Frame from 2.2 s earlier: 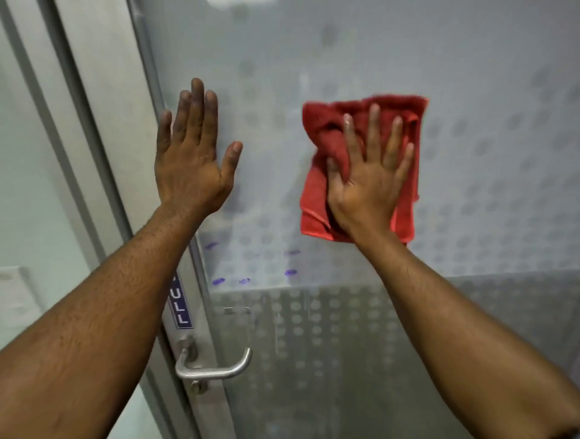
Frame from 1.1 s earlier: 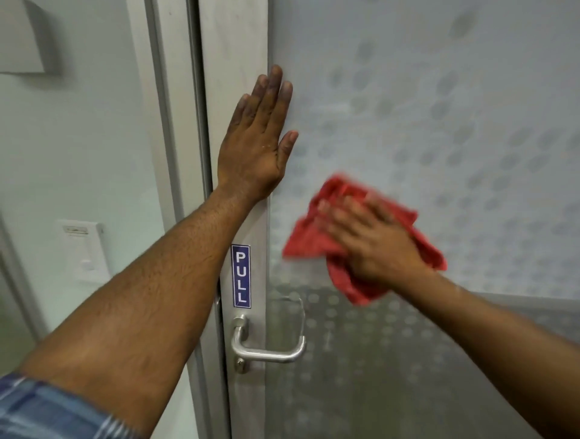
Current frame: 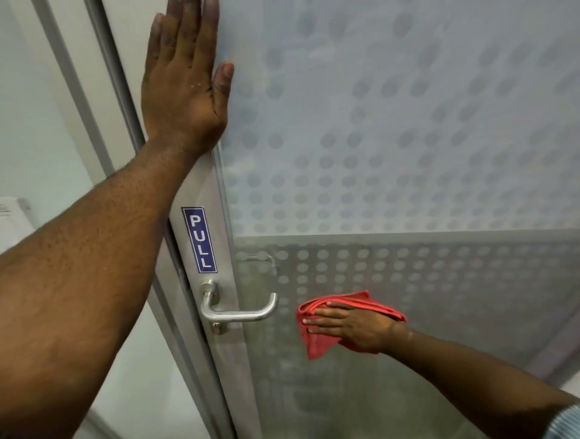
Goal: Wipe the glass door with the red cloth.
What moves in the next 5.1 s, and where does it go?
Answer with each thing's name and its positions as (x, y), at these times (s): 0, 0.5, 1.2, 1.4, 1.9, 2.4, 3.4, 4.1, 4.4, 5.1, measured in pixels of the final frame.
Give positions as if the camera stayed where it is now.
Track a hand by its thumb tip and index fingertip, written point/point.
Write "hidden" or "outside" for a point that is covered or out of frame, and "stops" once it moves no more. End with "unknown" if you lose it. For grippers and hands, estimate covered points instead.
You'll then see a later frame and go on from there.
red cloth: (344, 319) (361, 315) (429, 274) (549, 194) (526, 287) outside (532, 18) (538, 36) (562, 63) (437, 347)
left hand: (221, 57)/outside (222, 58)/outside (393, 115)/(381, 50) (443, 123)/(440, 59) (508, 130)/(518, 70) (501, 136)/(517, 74) (478, 9)/outside (462, 17)/(464, 16) (478, 14)/(486, 4) (386, 333)/(384, 309)
right hand: (342, 327)/(312, 316) (360, 319)/(331, 305) (417, 286)/(409, 246) (526, 180)/outside (537, 262)/(567, 271) outside (471, 28)/outside outside outside (474, 353)/(483, 324)

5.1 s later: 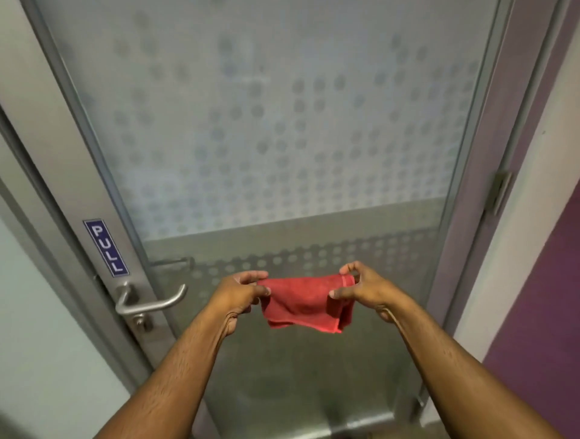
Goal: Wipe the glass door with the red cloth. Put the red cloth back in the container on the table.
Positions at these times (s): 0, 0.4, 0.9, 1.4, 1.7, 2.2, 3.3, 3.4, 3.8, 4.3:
red cloth: (306, 301) (296, 328) (264, 382) outside outside hidden hidden hidden hidden hidden
left hand: (267, 297)/(267, 279) (258, 326)/(254, 319) (225, 396)/(219, 399) outside outside unknown
right hand: (333, 300)/(340, 278) (325, 321)/(329, 311) (295, 364)/(298, 358) (206, 435)/(206, 428) outside unknown

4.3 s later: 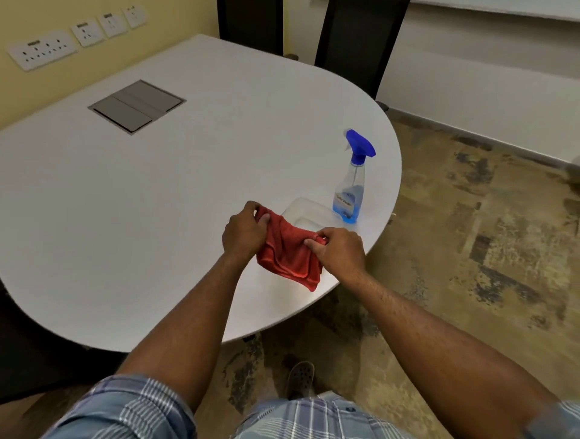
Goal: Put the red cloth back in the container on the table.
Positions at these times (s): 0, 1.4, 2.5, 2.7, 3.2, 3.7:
spray bottle with blue trigger head: (353, 181) (353, 181) (353, 167) (353, 127) (323, 183) (320, 201)
left hand: (265, 213)/(259, 209) (301, 251)/(280, 221) (310, 255)/(284, 217) (309, 253)/(283, 216) (311, 252)/(279, 213) (311, 252)/(279, 213)
right hand: (302, 236)/(315, 233) (314, 232)/(327, 222) (344, 148)/(356, 146) (341, 109)/(356, 105) (311, 169)/(324, 166) (311, 189)/(323, 186)

